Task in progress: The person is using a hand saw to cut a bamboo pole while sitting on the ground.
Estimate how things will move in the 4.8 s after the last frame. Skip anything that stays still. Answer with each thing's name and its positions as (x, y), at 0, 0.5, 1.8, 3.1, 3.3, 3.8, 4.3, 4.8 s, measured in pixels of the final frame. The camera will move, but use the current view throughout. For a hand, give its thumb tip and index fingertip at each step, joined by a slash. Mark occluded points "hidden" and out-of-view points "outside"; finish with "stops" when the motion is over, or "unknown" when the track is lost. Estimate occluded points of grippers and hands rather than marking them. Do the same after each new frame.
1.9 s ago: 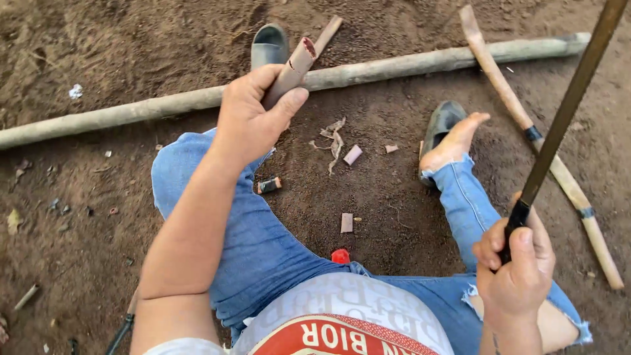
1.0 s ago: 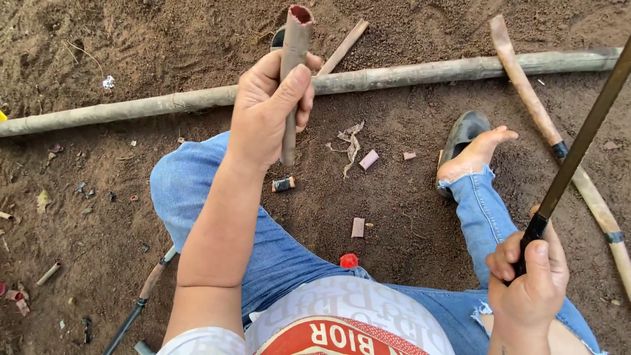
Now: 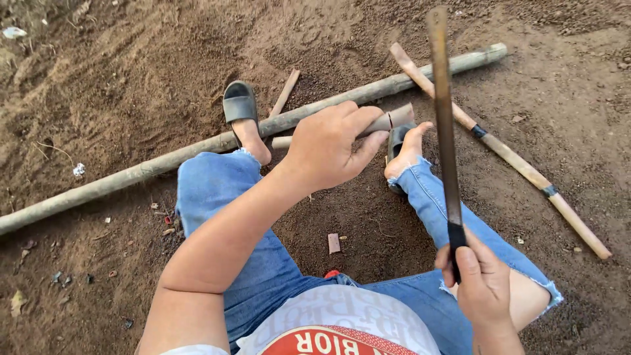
short grey bamboo-like tube: (343, 129) (364, 140) (303, 109) (342, 96) (340, 95) (330, 90) (318, 89) (342, 105)
hand saw with black handle: (448, 148) (428, 166) (385, 154) (406, 151) (404, 151) (400, 153) (398, 153) (399, 134)
left hand: (378, 133)/(378, 116) (401, 153)/(402, 128) (333, 109)/(325, 98) (369, 100)/(355, 92) (367, 101)/(354, 90) (360, 89)/(351, 76) (354, 87)/(343, 85) (370, 107)/(363, 100)
right hand: (462, 251)/(454, 224) (448, 273)/(458, 235) (407, 221)/(402, 186) (425, 245)/(428, 213) (423, 243)/(426, 211) (424, 243)/(426, 210) (423, 240)/(425, 209) (418, 225)/(420, 193)

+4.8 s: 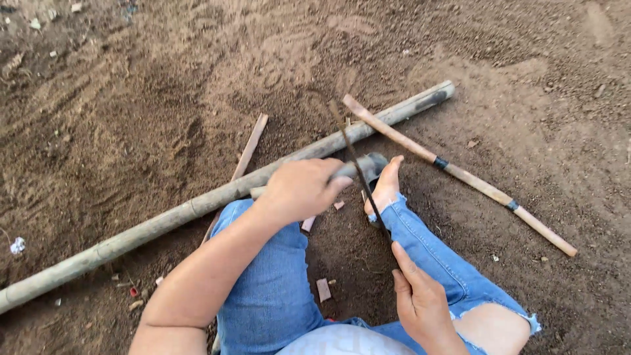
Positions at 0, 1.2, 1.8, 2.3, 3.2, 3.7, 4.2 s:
short grey bamboo-like tube: (315, 177) (296, 173) (316, 195) (317, 191) (306, 175) (302, 179) (300, 176)
hand saw with black handle: (369, 193) (356, 197) (361, 187) (360, 184) (362, 184) (359, 188) (361, 195)
left hand: (341, 180)/(334, 170) (327, 172)/(317, 172) (346, 192)/(330, 190) (349, 197)/(333, 194) (344, 176)/(327, 175) (339, 177)/(320, 180) (333, 171)/(314, 170)
right hand: (398, 279)/(395, 249) (391, 281)/(387, 252) (389, 274)/(385, 244) (386, 273)/(384, 241) (394, 275)/(392, 240) (393, 276)/(389, 243) (396, 281)/(392, 249)

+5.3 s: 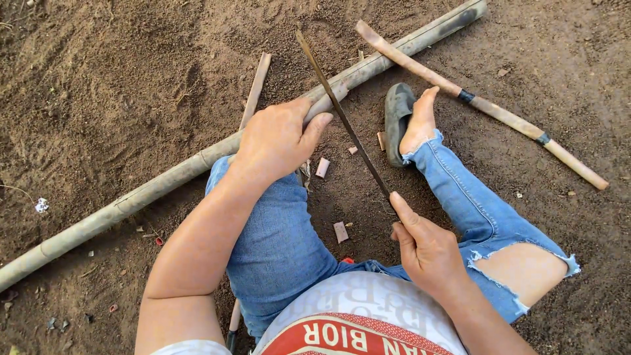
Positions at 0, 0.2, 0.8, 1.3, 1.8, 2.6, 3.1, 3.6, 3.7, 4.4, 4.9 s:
short grey bamboo-like tube: (290, 126) (287, 129) (290, 127) (290, 130) (285, 136) (275, 120) (261, 116) (306, 144) (310, 142) (304, 144) (308, 135)
hand saw with black handle: (353, 136) (351, 138) (354, 139) (349, 129) (345, 135) (336, 128) (334, 130) (351, 119) (353, 115) (363, 149) (378, 172)
left hand: (322, 118)/(305, 119) (321, 120)/(301, 122) (323, 119)/(305, 118) (325, 127)/(305, 130) (322, 132)/(302, 130) (313, 115)/(292, 123) (302, 113)/(284, 114) (342, 144)/(320, 144) (344, 143)/(324, 142) (345, 148)/(320, 149) (337, 140)/(331, 129)
right hand: (400, 228)/(394, 196) (397, 230)/(393, 197) (398, 231)/(394, 199) (396, 224)/(391, 190) (393, 225)/(387, 192) (392, 223)/(384, 192) (395, 221)/(386, 188) (392, 212)/(385, 176) (391, 212)/(386, 176) (406, 201)/(401, 173) (390, 201)/(372, 196)

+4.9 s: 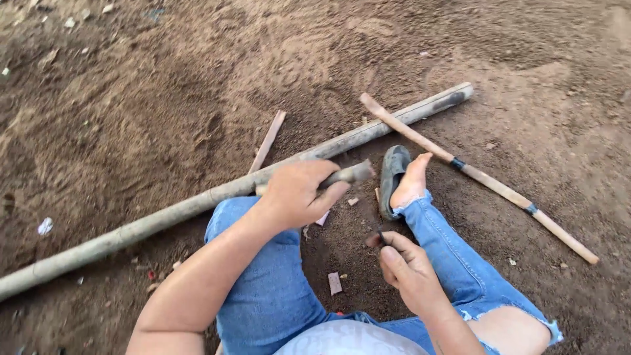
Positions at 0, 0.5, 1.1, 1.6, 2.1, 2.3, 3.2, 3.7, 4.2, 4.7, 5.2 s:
short grey bamboo-like tube: (315, 180) (262, 185) (227, 202) (274, 204) (280, 189) (310, 206) (295, 194) (309, 203) (300, 200) (310, 206) (310, 204)
hand saw with black handle: (376, 222) (352, 207) (321, 199) (334, 183) (348, 191) (357, 173) (350, 194) (371, 215) (370, 232) (359, 193) (358, 184)
left hand: (341, 187)/(336, 178) (293, 179)/(285, 165) (262, 187)/(244, 187) (300, 196)/(289, 191) (318, 188)/(297, 187) (339, 204)/(319, 200) (332, 199)/(316, 196) (340, 203)/(325, 197) stops
right hand: (385, 250)/(369, 244) (379, 263)/(368, 267) (371, 253)/(358, 266) (375, 245)/(370, 255) (391, 266)/(388, 264) (390, 260)/(388, 251) (387, 269)/(386, 265) (386, 265)/(385, 260) (388, 274)/(387, 277) (393, 275)/(390, 275) (391, 262)/(388, 263)

